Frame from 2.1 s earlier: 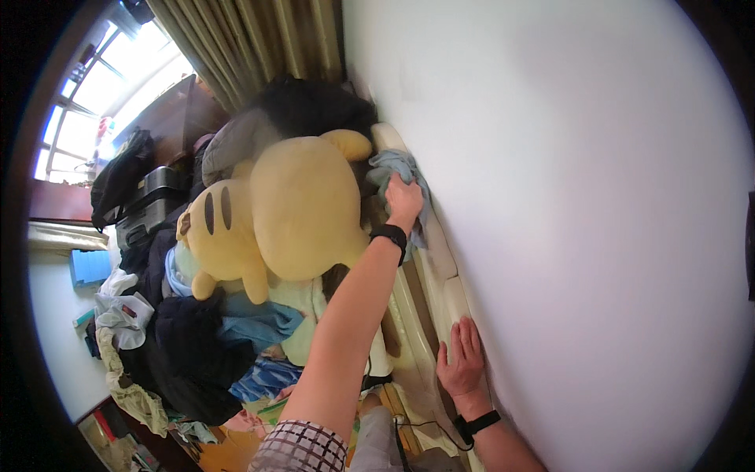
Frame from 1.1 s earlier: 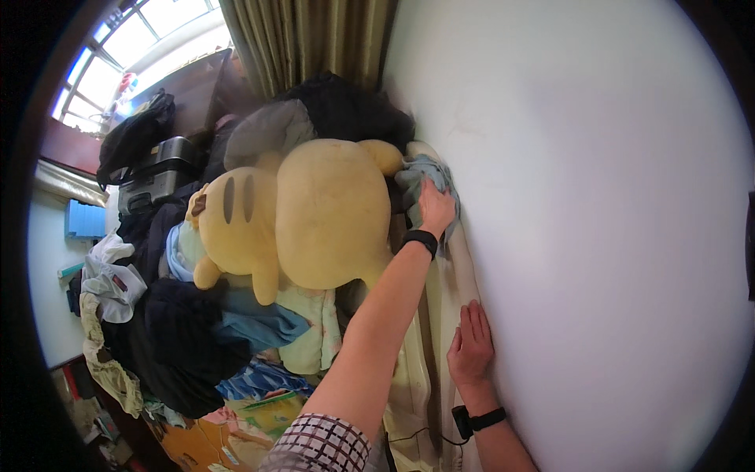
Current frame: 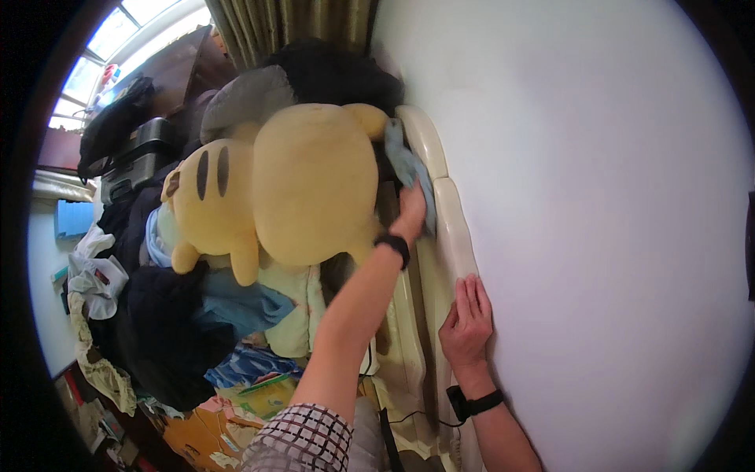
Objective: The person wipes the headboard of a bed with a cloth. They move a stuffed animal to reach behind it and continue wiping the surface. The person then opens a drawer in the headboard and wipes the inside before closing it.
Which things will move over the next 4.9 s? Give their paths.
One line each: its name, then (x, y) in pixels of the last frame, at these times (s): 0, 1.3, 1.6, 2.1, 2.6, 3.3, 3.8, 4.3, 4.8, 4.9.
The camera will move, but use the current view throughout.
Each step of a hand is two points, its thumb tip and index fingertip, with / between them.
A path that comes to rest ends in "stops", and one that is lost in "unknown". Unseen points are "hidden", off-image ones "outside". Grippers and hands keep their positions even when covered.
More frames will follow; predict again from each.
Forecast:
blue-grey cloth: (409, 171) (390, 199) (399, 231) (387, 202) (403, 239) (415, 271) (402, 188) (407, 220) (410, 234) (410, 242)
left hand: (417, 175)/(420, 184) (392, 206)/(385, 198) (400, 242)/(395, 232) (389, 199)/(380, 198) (412, 276)/(409, 266) (421, 276)/(419, 274) (416, 209)/(402, 202) (407, 207)/(412, 217) (411, 251)/(411, 225) (406, 245)/(411, 220)

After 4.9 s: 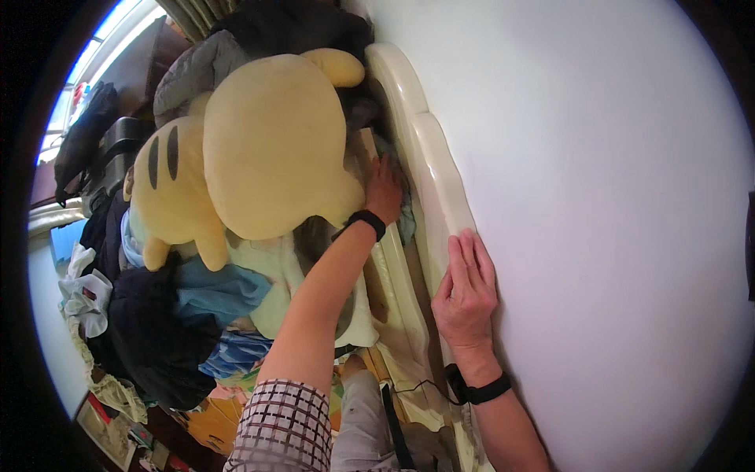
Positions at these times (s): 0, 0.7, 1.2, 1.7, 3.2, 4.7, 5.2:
blue-grey cloth: (399, 195) (392, 187) (392, 187) (390, 184) (423, 318) (426, 340) (426, 374)
cream headboard front panel: (398, 307) (392, 343) (378, 346) (369, 331) (401, 351) (399, 343) (398, 332)
left hand: (395, 198)/(398, 171) (368, 220)/(362, 196) (369, 219)/(368, 207) (387, 235)/(381, 208) (375, 222)/(375, 202) stops
right hand: (461, 268)/(455, 236) (463, 264)/(457, 232) (465, 260)/(464, 226) (389, 182)/(386, 158) (424, 348)/(424, 329) (426, 350)/(422, 343) (431, 397)/(429, 387)

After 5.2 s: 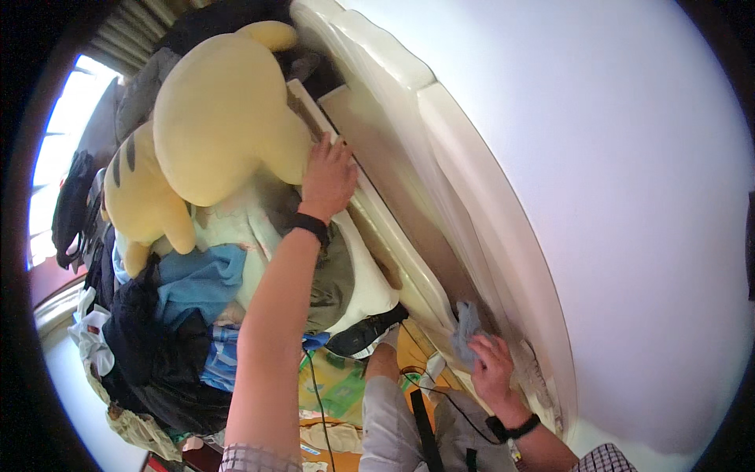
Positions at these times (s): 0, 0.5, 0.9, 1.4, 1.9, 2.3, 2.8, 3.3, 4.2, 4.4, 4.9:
blue-grey cloth: (467, 329) (455, 321) (411, 259) (386, 285) (334, 217) (319, 108) (323, 72) (417, 182) (386, 133) (369, 110) (397, 158)
cream headboard front panel: (415, 283) (421, 260) (438, 305) stops
left hand: (352, 165)/(347, 147) (382, 171)/(374, 157) (390, 292)/(407, 275) (376, 311)/(397, 291) (336, 209)/(338, 186) (330, 86)/(319, 77) (350, 83)/(341, 67) (420, 181)/(415, 162) (395, 128)/(386, 115) (371, 101)/(359, 88) (406, 162)/(401, 154)
right hand: (480, 356)/(473, 343) (489, 351)/(486, 327) (424, 325)/(412, 300) (427, 368)/(388, 356) (488, 244)/(488, 193) (479, 243)/(478, 205) (473, 262)/(476, 226) (468, 257)/(473, 217) stops

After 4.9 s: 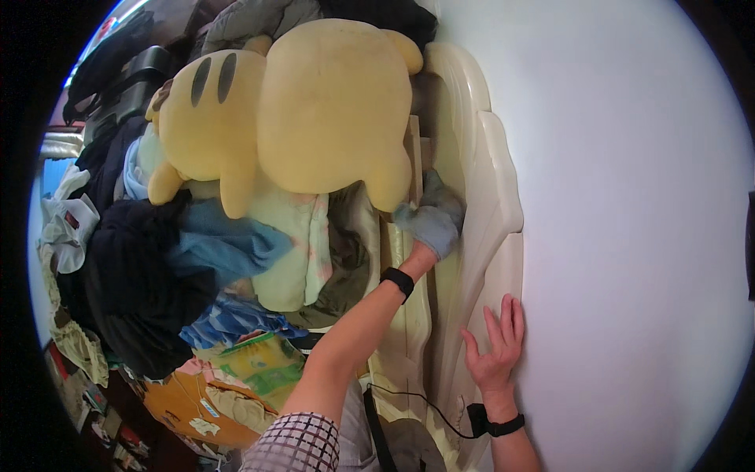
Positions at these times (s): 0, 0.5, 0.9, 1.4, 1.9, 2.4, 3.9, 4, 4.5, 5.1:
blue-grey cloth: (433, 219) (436, 169) (441, 146) (431, 232) (430, 196) (446, 218) (428, 316) (429, 325) (424, 366) (423, 378)
left hand: (440, 228)/(438, 219) (437, 179)/(440, 168) (460, 143)/(455, 140) (447, 232)/(445, 225) (447, 211)/(442, 198) (470, 230)/(464, 210) (451, 346)/(449, 326) (451, 359)/(449, 340) (442, 390)/(441, 376) (436, 391)/(435, 383)
right hand: (467, 330)/(488, 308) (464, 332)/(485, 310) (464, 332)/(486, 311) (466, 329)/(487, 308) (465, 331)/(487, 308) (479, 330)/(497, 302) (474, 397)/(491, 387) (474, 396)/(492, 386) (479, 459)/(494, 453) outside

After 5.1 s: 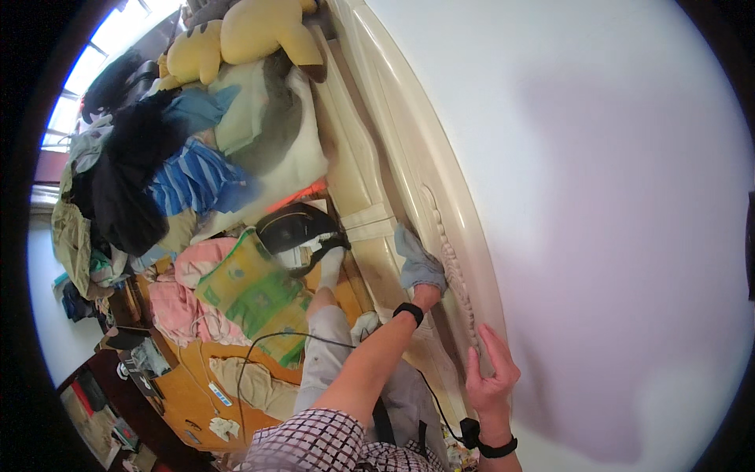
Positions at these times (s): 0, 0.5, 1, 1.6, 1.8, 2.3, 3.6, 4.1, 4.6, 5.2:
blue-grey cloth: (419, 262) (376, 138) (360, 69) (422, 224) (449, 301) (418, 296) (417, 226) (427, 270) (446, 302) (444, 257)
left hand: (439, 274)/(437, 268) (383, 124)/(389, 115) (360, 42)/(375, 49) (425, 207)/(429, 211) (460, 291)/(461, 298) (412, 274)/(426, 277) (428, 231)/(427, 228) (434, 268)/(434, 257) (455, 301)/(454, 291) (457, 277)/(453, 268)
right hand: (473, 350)/(482, 328) (455, 325)/(459, 301) (446, 334)/(452, 313) (429, 409)/(434, 396) (437, 426)/(444, 413) (459, 417)/(464, 405) (459, 399)/(462, 386) (464, 426)/(466, 416) (461, 431)/(463, 421) (445, 432)/(450, 420)

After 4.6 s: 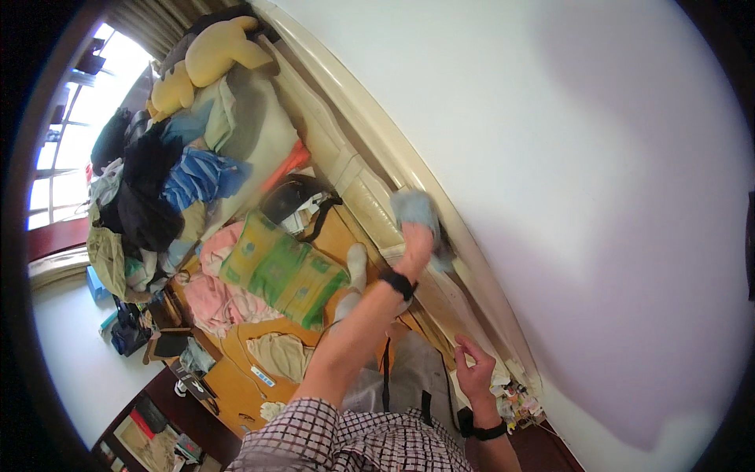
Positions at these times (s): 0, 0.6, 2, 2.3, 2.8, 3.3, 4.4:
blue-grey cloth: (416, 214) (392, 166) (447, 252) (446, 256) (472, 299) (495, 338) (476, 409)
left hand: (425, 211)/(423, 202) (408, 180)/(406, 176) (454, 242)/(455, 241) (450, 238)/(444, 230) (477, 295)/(480, 289) (506, 343)/(508, 343) (448, 430)/(454, 424)
right hand: (458, 349)/(459, 337) (432, 346)/(435, 331) (457, 412)/(461, 403) (440, 411)/(445, 401) (446, 428)/(452, 419) (456, 441)/(461, 434) (473, 427)/(472, 414)

